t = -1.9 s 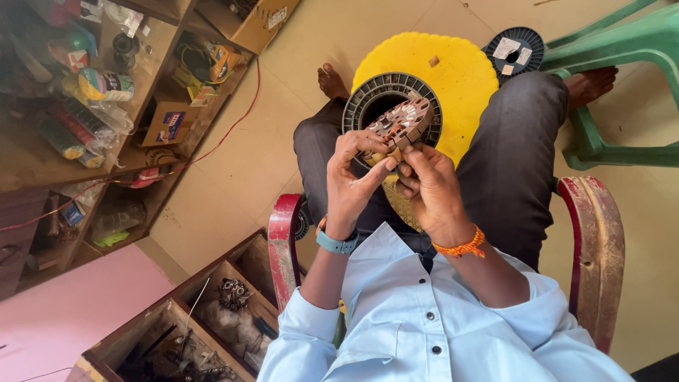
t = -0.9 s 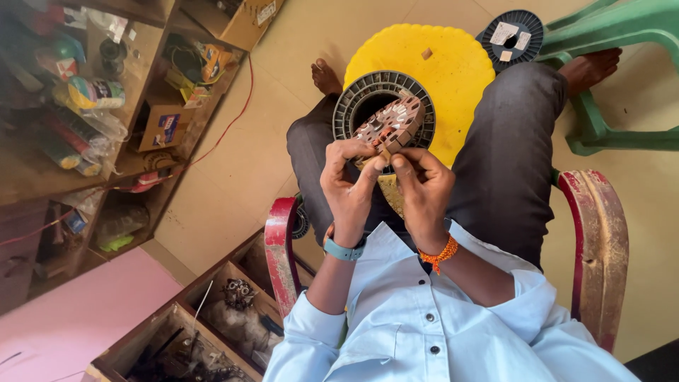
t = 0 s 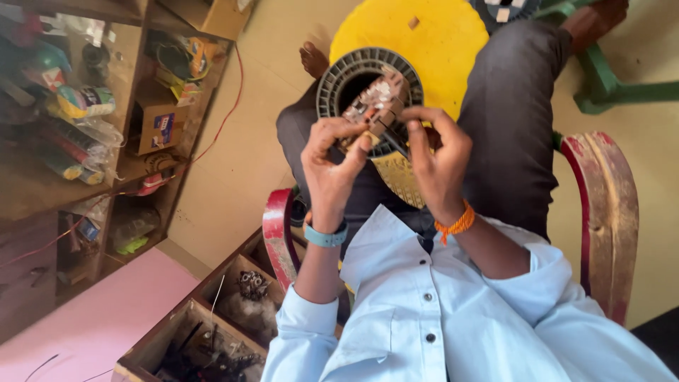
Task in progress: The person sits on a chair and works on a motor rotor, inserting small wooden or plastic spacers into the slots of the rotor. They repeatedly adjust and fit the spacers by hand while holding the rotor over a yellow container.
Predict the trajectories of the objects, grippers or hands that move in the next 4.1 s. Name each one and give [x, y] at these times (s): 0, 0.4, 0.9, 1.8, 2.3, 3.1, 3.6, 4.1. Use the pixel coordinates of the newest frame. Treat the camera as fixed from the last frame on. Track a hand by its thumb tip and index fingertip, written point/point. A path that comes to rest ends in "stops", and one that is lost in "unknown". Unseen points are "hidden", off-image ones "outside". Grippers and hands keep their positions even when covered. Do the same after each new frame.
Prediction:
slotted metal motor rotor with shaft: [376, 104] [374, 103] [377, 98] [382, 98] [383, 104] [384, 97] [393, 97] [398, 93]
tan insulating spacer strip: [370, 138] [361, 133] [361, 127] [373, 123] [375, 125] [390, 116] [399, 115] [402, 111]
left hand: [370, 139]/[362, 128] [361, 135]/[355, 122] [360, 129]/[357, 117] [371, 123]/[367, 111] [397, 145]/[371, 115] [389, 121]/[377, 101] [396, 121]/[384, 102] [399, 119]/[383, 99]
right hand: [412, 122]/[405, 116] [385, 142]/[388, 133] [378, 129]/[396, 106] [411, 127]/[414, 119] [424, 125]/[423, 120] [395, 102]/[400, 88] [422, 82]/[425, 72] [373, 61]/[377, 44]

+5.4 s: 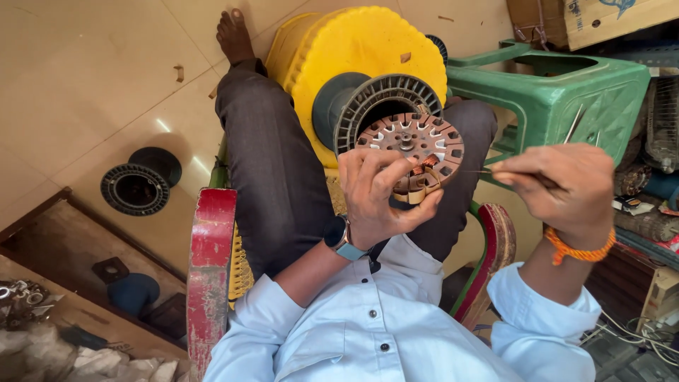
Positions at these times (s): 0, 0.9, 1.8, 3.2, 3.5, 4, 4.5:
slotted metal motor rotor with shaft: [410, 152] [410, 150] [405, 172] [409, 155] [408, 157] [403, 159] [400, 156]
tan insulating spacer strip: [431, 190] [429, 183] hidden [433, 194] [431, 194] [418, 195] [415, 194]
thin copper wire: [475, 171] [466, 187] hidden hidden hidden hidden hidden
left hand: [438, 190]/[412, 160] [434, 188]/[411, 145] [434, 192]/[416, 138] [416, 214]/[404, 181] [415, 210]/[400, 185] [411, 211]/[395, 187] [410, 208]/[399, 181]
right hand: [492, 170]/[503, 166] [485, 194]/[486, 181] [392, 150]/[388, 139] [456, 194]/[449, 191] [462, 211]/[464, 200] [433, 201]/[433, 194] [436, 201]/[416, 204]

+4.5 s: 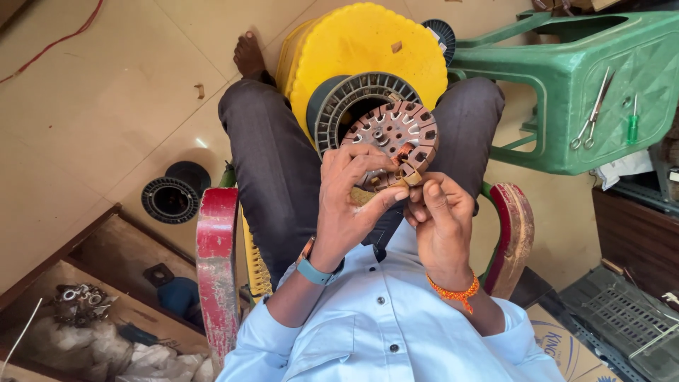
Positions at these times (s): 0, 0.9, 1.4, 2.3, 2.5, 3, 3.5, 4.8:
slotted metal motor rotor with shaft: [389, 141] [389, 141] [389, 141] [387, 138] [385, 137] [381, 138] [375, 137] [375, 133]
tan insulating spacer strip: [412, 179] [417, 177] [425, 174] [414, 178] [404, 191] [403, 191] [393, 179] [389, 175]
left hand: [405, 193]/[391, 167] [403, 188]/[394, 165] [404, 185]/[394, 163] [397, 181]/[384, 161] [392, 182]/[381, 162] [386, 179]/[373, 162] [380, 178]/[367, 161] [377, 173]/[367, 158]
right hand: [437, 185]/[418, 190] [438, 181]/[431, 187] [453, 189]/[439, 187] [435, 176]/[437, 165] [426, 191]/[420, 178] [405, 207]/[419, 186] [411, 184]/[419, 168] [400, 162]/[411, 171]

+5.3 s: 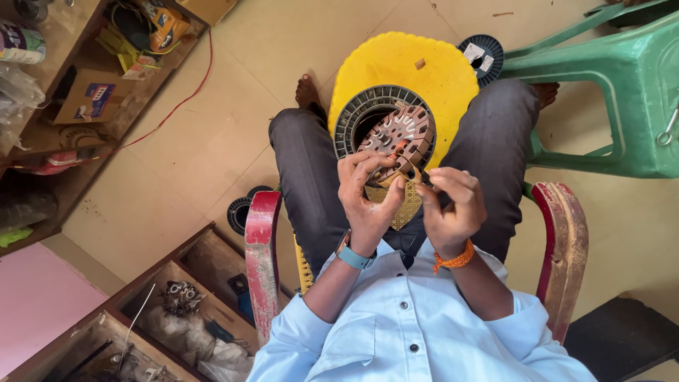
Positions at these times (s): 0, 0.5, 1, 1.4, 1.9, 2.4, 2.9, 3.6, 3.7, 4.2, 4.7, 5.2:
slotted metal motor rotor with shaft: [397, 140] [399, 140] [398, 140] [397, 140] [396, 139] [393, 141] [396, 143] [398, 145] [397, 146] [389, 151] [383, 150] [389, 147]
tan insulating spacer strip: [415, 175] [413, 174] [412, 174] [412, 173] [408, 170] [408, 174] [407, 179] [402, 182] stops
left hand: [401, 180]/[390, 164] [405, 180]/[392, 163] [406, 180]/[391, 163] [406, 178]/[391, 161] [399, 179]/[387, 160] [370, 172]/[366, 158] [385, 162]/[396, 151] [383, 163]/[391, 155] [383, 165]/[391, 156] [355, 130]/[337, 109] [363, 209]/[320, 169] [385, 193]/[384, 164]
right hand: [418, 182]/[437, 175] [413, 177]/[424, 171] [421, 167]/[427, 169] [416, 167]/[427, 172] [416, 168]/[421, 164] [415, 167]/[417, 164] [413, 170]/[417, 170] [408, 183]/[415, 177] [406, 185]/[414, 179] [410, 179]/[411, 179] stops

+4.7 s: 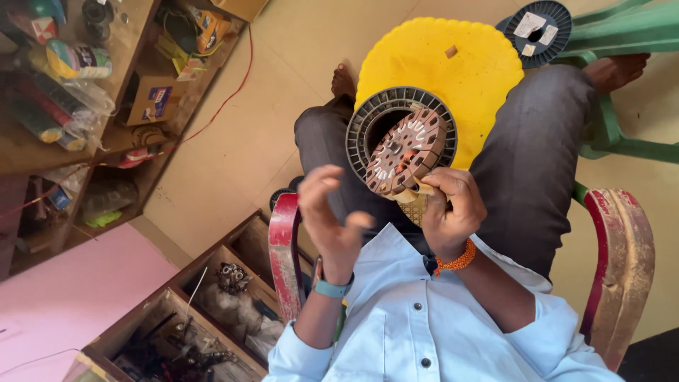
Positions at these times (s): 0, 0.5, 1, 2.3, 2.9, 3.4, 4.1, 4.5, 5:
slotted metal motor rotor with shaft: [405, 151] [410, 148] [418, 146] [429, 138] [439, 133] [436, 126] [440, 123] [445, 123] [415, 151]
tan insulating spacer strip: [423, 187] [423, 188] [432, 187] [447, 178] [453, 169] [452, 162] [458, 159] [461, 159] [426, 181]
left hand: [377, 216]/[334, 176] [409, 194]/[403, 167] [426, 176]/[412, 159] [449, 162]/[431, 150] [452, 160]/[432, 140] [454, 148]/[430, 131] [460, 150]/[430, 130] [427, 148]/[423, 129] [441, 132]/[448, 87]
right hand: [436, 181]/[432, 175] [433, 179]/[434, 177] [441, 176]/[447, 174] [481, 149]/[485, 134] [502, 88]/[500, 74] [478, 84]/[489, 88] [463, 22]/[480, 27] [532, 114]/[523, 110] [454, 69]/[465, 53]

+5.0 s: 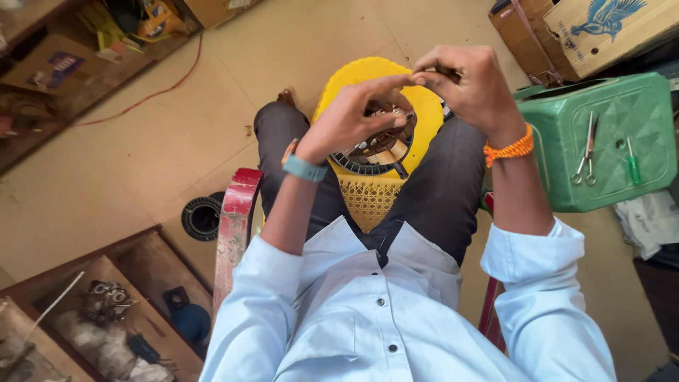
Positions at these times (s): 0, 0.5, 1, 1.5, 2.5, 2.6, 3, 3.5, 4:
slotted metal motor rotor with shaft: [380, 136] [380, 136] [376, 134] [373, 131] [378, 127] [380, 126] [379, 126] [374, 128] [361, 137]
tan insulating spacer strip: [397, 150] [397, 150] [387, 153] [375, 152] [371, 148] [372, 148] [367, 147] [358, 150] [371, 150]
left hand: [401, 123]/[409, 92] [389, 104]/[394, 105] [383, 97]/[388, 98] [372, 97]/[371, 103] [373, 98]/[364, 102] [374, 97]/[366, 99] [361, 86]/[356, 89] [354, 114]/[350, 115] [351, 128]/[349, 124]
right hand: [415, 79]/[421, 72] [425, 58]/[425, 52] [446, 84]/[431, 89] [412, 102]/[397, 81] unknown

